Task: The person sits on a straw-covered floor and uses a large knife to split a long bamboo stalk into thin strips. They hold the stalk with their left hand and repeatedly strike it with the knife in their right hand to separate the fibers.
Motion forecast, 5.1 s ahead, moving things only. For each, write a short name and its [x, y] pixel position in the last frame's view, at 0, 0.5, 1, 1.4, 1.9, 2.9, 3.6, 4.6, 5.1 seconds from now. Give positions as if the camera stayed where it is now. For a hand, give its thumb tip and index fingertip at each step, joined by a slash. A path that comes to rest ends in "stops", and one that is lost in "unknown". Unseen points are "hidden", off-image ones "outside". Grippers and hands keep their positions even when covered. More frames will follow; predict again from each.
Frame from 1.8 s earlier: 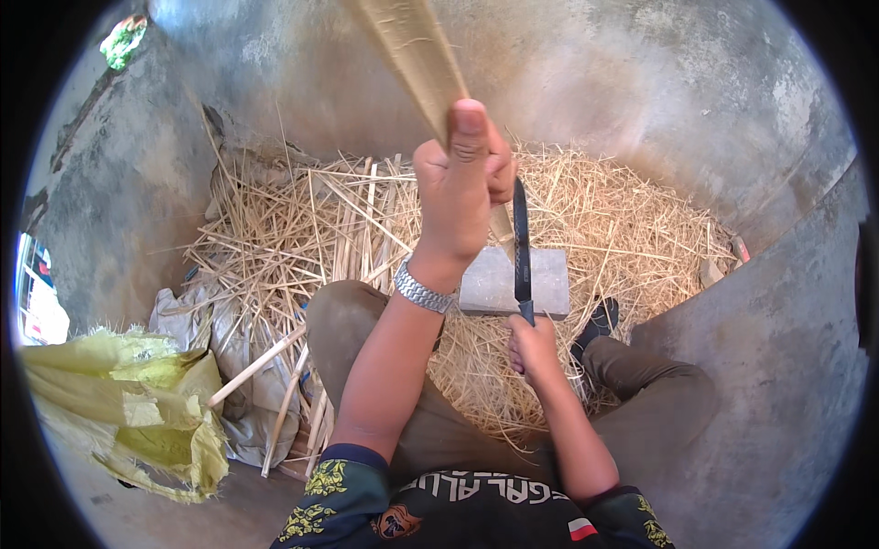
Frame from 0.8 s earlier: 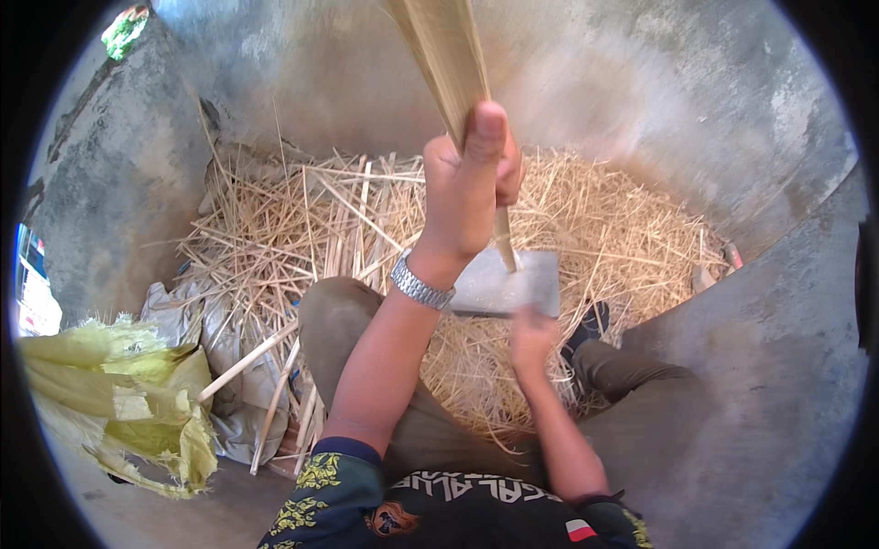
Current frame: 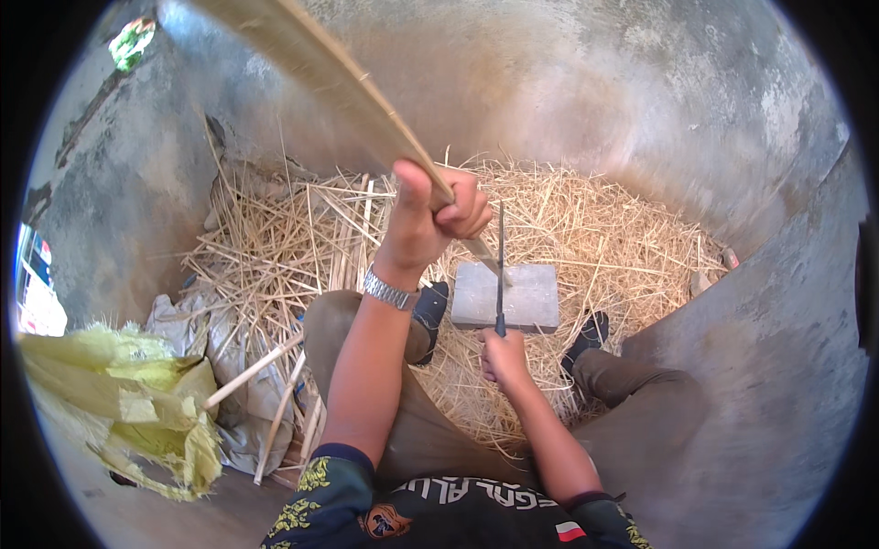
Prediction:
long bamboo strip: [380, 126] [449, 141] [386, 129] [386, 127] [388, 121] [375, 115] [392, 118] [443, 107] [436, 117]
large black knife: [500, 274] [619, 247] [620, 245] [506, 280] [609, 315] [652, 261] [495, 285] [502, 272] [497, 288]
left hand: [379, 163]/[439, 219] [409, 151]/[456, 220] [365, 158]/[436, 216] [368, 153]/[432, 213] [367, 149]/[434, 212] [358, 151]/[428, 208] [375, 149]/[439, 206] [456, 135]/[486, 179] [453, 146]/[472, 165]
right hand: [481, 333]/[492, 345] [552, 309]/[557, 335] [560, 312]/[567, 339] [485, 335]/[497, 352] [528, 330]/[526, 345] [563, 310]/[566, 331] [491, 346]/[500, 358] [497, 326]/[509, 342] [505, 311]/[505, 326]

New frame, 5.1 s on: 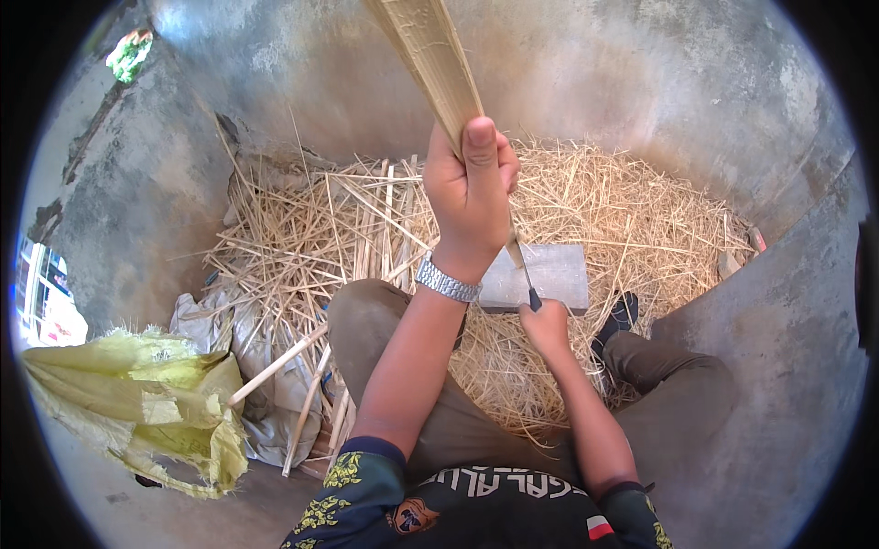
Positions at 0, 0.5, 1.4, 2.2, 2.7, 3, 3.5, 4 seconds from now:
long bamboo strip: [453, 93] [389, 81] [510, 93] [411, 86] [484, 98] [465, 96] [432, 90] [455, 101]
large black knife: [526, 272] [522, 282] [520, 287] [511, 262] [512, 282] [512, 286] [514, 270] [530, 270]
left hand: [474, 123]/[495, 144] [403, 103]/[463, 114] [505, 145]/[529, 174] [405, 126]/[473, 161] [493, 161]/[521, 188] [470, 151]/[511, 184] [439, 145]/[495, 179] [456, 148]/[512, 177]
right hand: [535, 295]/[535, 310] [517, 309]/[523, 325] [524, 311]/[528, 323] [510, 321]/[521, 334] [518, 309]/[523, 318] [507, 317]/[514, 328] [505, 315]/[517, 328] [533, 311]/[538, 323]

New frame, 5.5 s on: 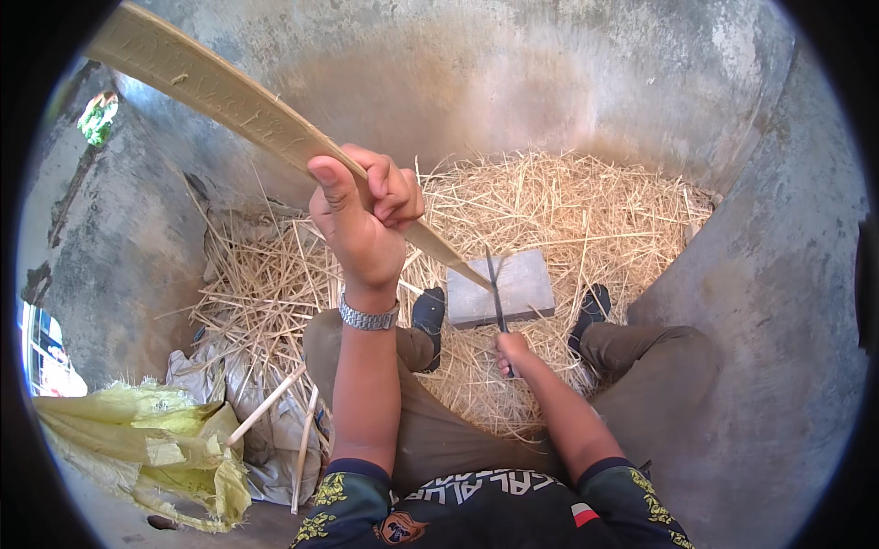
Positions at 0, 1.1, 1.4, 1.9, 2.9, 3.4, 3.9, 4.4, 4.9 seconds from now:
long bamboo strip: [291, 137] [284, 147] [285, 143] [281, 144] [269, 161] [270, 156] [280, 144] [273, 141] [278, 137]
large black knife: [496, 292] [512, 236] [504, 293] [510, 226] [474, 257] [478, 274] [482, 268] [479, 278] [474, 269]
left hand: [297, 170]/[377, 185] [281, 169]/[356, 177] [286, 166]/[360, 177] [283, 156]/[349, 167] [255, 185]/[344, 208] [263, 181]/[350, 204] [274, 173]/[363, 196] [278, 162]/[361, 186] [285, 154]/[360, 181]
right hand: [492, 337]/[503, 345] [504, 274]/[507, 294] [505, 323]/[512, 333] [500, 285]/[505, 299] [485, 316]/[491, 326] [483, 329]/[492, 342] [485, 327]/[494, 338] [482, 333]/[490, 342] [470, 335]/[486, 346]

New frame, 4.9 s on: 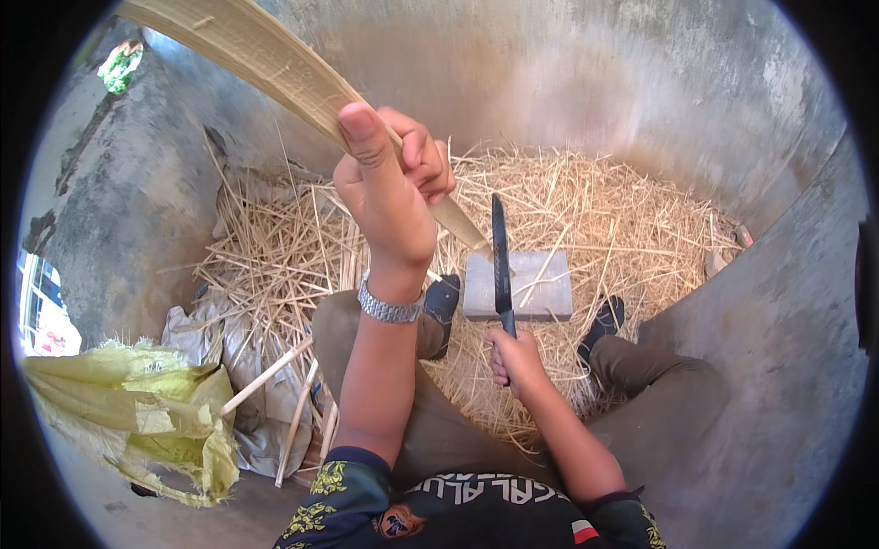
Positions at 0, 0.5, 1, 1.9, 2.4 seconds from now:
long bamboo strip: [321, 96] [358, 83] [360, 106] [333, 109] [348, 111]
large black knife: [501, 266] [493, 270] [678, 265] [498, 271] [517, 272]
left hand: [328, 118]/[410, 162] [386, 129]/[443, 178] [388, 128]/[447, 182] [347, 134]/[427, 177] [367, 136]/[440, 180]
right hand: [488, 334]/[503, 348] [498, 323]/[506, 340] [563, 313]/[572, 341] [499, 326]/[506, 345] [516, 321]/[516, 336]

